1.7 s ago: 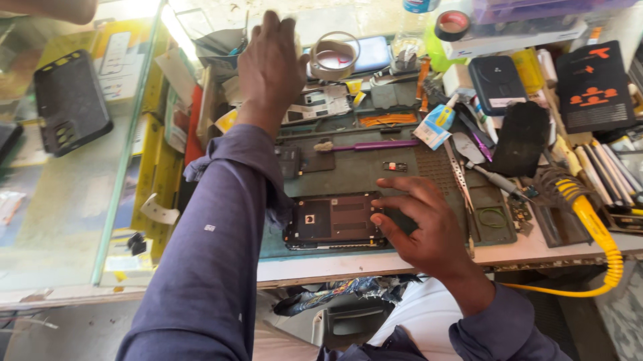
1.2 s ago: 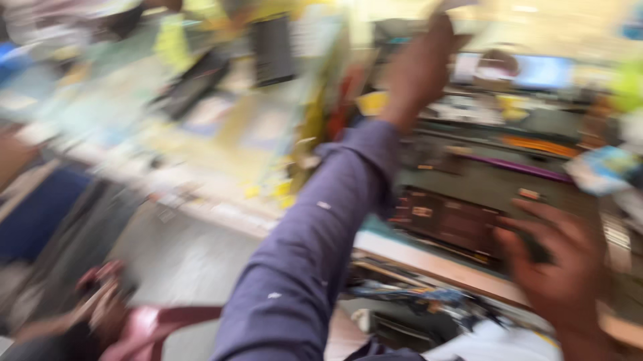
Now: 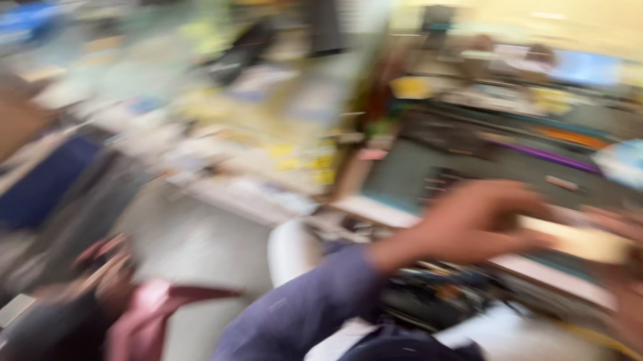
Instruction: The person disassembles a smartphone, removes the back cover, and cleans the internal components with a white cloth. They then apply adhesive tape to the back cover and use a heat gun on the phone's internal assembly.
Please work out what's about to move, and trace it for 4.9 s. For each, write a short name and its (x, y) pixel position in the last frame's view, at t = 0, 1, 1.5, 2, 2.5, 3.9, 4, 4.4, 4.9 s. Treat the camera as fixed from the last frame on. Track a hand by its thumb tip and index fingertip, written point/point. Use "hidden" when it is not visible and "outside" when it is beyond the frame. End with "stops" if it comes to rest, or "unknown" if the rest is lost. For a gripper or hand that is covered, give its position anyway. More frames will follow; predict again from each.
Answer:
cream masking tape roll: (575, 241) (541, 225) (523, 228) (524, 225) (518, 250) (518, 267) (515, 262) (518, 254) (519, 249)
small white piece of tape: hidden hidden hidden hidden hidden (549, 320) (548, 323) (549, 306) (542, 316)
left hand: (548, 245)/(556, 222) (545, 273)/(553, 252) (534, 274)/(539, 253) (536, 274)/(538, 253) (532, 309)/(536, 276) (526, 311)/(507, 302) (526, 307)/(501, 297) (533, 288)/(504, 286) (521, 257)/(521, 254)
right hand: (570, 234)/(582, 205) (553, 275)/(584, 258) (543, 274)/(557, 265) (561, 265)/(577, 258) (554, 286)/(575, 276) (561, 332)/(577, 332) (563, 339)/(580, 339) (561, 327)/(579, 320) (573, 337)/(588, 333)

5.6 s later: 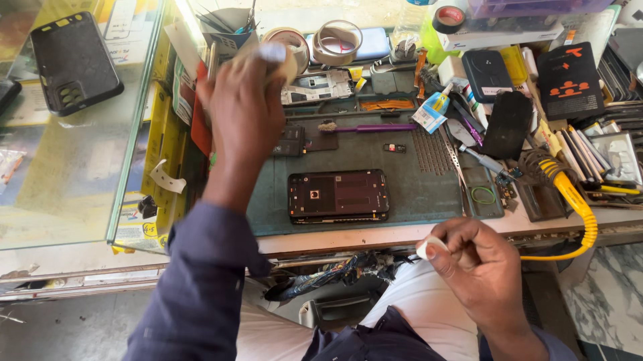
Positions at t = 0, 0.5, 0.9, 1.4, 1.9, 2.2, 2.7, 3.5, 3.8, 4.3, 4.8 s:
cream masking tape roll: (269, 64) (264, 72) (253, 101) stops
small white piece of tape: (430, 247) (429, 246) (406, 219) (370, 237) (384, 265) (401, 250) (380, 143) (394, 277) (392, 294) (370, 333) (377, 336)
black phone back cover: (338, 194) (338, 194) (338, 194) (338, 194) (338, 194) (338, 194) (333, 195) (336, 304) (334, 321) (319, 352) (319, 354)
left hand: (277, 75)/(271, 65) (278, 77)/(272, 73) (391, 226)/(376, 189) (359, 228)/(356, 228) (371, 260)/(370, 253) (321, 195)/(308, 179) (298, 178)/(285, 177) (320, 286)/(298, 241) (308, 314)/(291, 273) (304, 339)/(293, 340) (297, 336)/(294, 341)
right hand: (431, 252)/(449, 252) (440, 251)/(446, 251) (437, 234)/(423, 232) (416, 238)/(408, 237) (390, 268)/(395, 262) (406, 251)/(408, 243) (369, 225)/(392, 144) (386, 347)/(409, 268) outside/(402, 287) outside/(376, 319) outside/(379, 322)

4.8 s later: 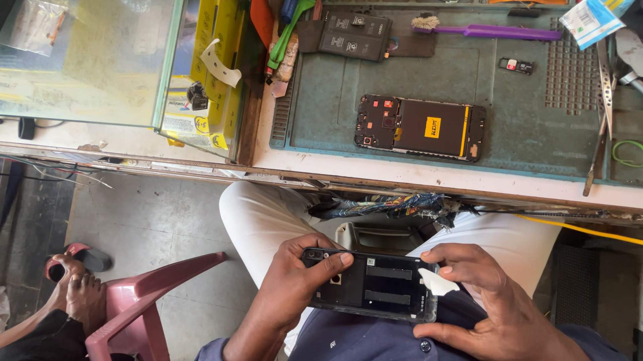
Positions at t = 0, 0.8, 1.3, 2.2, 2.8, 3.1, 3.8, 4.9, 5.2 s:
small white piece of tape: (437, 283) (404, 267) (403, 270) (400, 273) (400, 274) (395, 270) (394, 271) (404, 285) (402, 285)
black phone back cover: (369, 285) (421, 335) (446, 338) (453, 345) (450, 337) (444, 333) (454, 334) (439, 360) outside
left hand: (347, 259)/(343, 262) (378, 285)/(367, 279) (390, 290)/(378, 276) (396, 295)/(386, 279) (395, 294)/(382, 282) (394, 293)/(381, 278) (391, 289)/(385, 278) (397, 306)/(382, 288) (402, 308)/(387, 297)
right hand: (425, 337)/(445, 271) (400, 255)/(394, 263) (397, 252)/(397, 268) (390, 255)/(398, 270) (389, 259)/(394, 271) (395, 268)/(394, 264) (416, 298)/(410, 257) (413, 322)/(400, 276) (402, 349)/(390, 277)

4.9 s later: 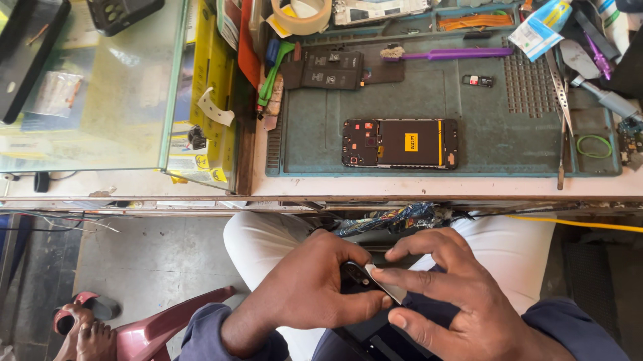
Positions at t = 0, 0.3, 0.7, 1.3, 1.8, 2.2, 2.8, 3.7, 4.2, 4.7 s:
small white piece of tape: (386, 284) (384, 284) (382, 284) (386, 290) (395, 290) (392, 288) (384, 283) (378, 252) (376, 254) hidden
black phone back cover: (380, 321) (387, 323) (389, 323) (390, 328) (399, 328) (402, 325) (397, 322) (390, 303) (389, 303) (393, 298)
left hand: (380, 303)/(368, 290) (384, 304)/(371, 297) (385, 307)/(370, 292) (393, 313)/(367, 270) (397, 309)/(397, 246) (394, 304)/(407, 253) (386, 301)/(377, 287) (376, 268)/(376, 269) (369, 257)/(380, 263) (373, 261)/(373, 254)
right hand: (397, 318)/(380, 275) (386, 342)/(368, 275) (401, 340)/(389, 286) (412, 327)/(396, 290) (415, 320)/(388, 277) (421, 330)/(389, 286) (419, 324)/(403, 304) (403, 274)/(400, 259) (390, 264)/(393, 254) (396, 268)/(403, 261)

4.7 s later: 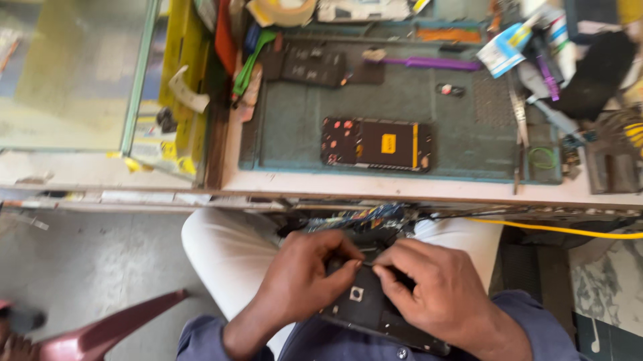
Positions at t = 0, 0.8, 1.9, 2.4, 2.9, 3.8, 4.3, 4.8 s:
black phone back cover: (382, 304) (380, 303) (378, 265) (361, 198) (361, 94) (331, 70) stops
opened smartphone with yellow-labelled battery: (377, 144) (377, 144) (377, 144) (377, 144) (377, 144) (377, 144) (387, 153) (386, 150)
grey precision screwdriver: (558, 118) (558, 118) (558, 118) (558, 118) (558, 118) (558, 118) (558, 118) (580, 104)
left hand: (355, 266)/(354, 259) (355, 269)/(353, 266) (335, 228)/(338, 222) (303, 174)/(318, 168) (285, 113)/(261, 80) (314, 144)/(311, 128) (356, 178)/(344, 113) (350, 177)/(340, 112)
right hand: (379, 273)/(386, 265) (376, 274)/(380, 265) (426, 237)/(408, 225) (461, 159)/(449, 136) (420, 80)/(414, 67) (394, 84)/(396, 61) (597, 123)/(604, 102) (580, 124)/(590, 100)

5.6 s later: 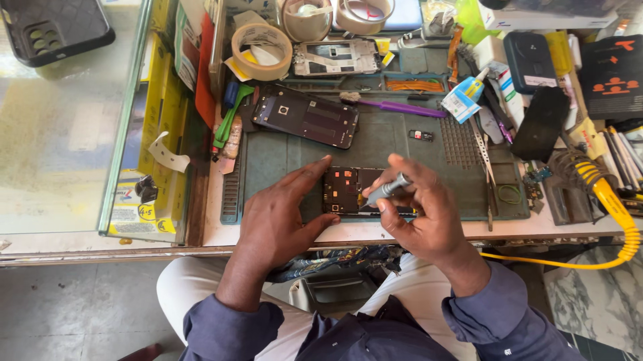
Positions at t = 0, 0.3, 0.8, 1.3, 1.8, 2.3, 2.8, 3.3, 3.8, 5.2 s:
grey precision screwdriver: (387, 190) (384, 191) (381, 196) (370, 194) (371, 192) (368, 192) (369, 195) (367, 191) (367, 197) (386, 170)
left hand: (335, 223)/(324, 159) (337, 217)/(328, 155) (337, 219)/(328, 159) (322, 215)/(326, 160) (310, 212)/(326, 158) (309, 212)/(325, 158) (311, 206)/(327, 158) (299, 135)/(296, 129) (305, 142)/(301, 127) (312, 183)/(308, 168)
right hand: (380, 204)/(396, 153) (376, 208)/(388, 160) (369, 210)/(381, 171) (353, 217)/(363, 171) (380, 200)/(370, 167) (379, 197)/(367, 171) (381, 202)/(367, 178) (374, 199)/(361, 179) (382, 200)/(362, 176) (383, 184)/(409, 115)

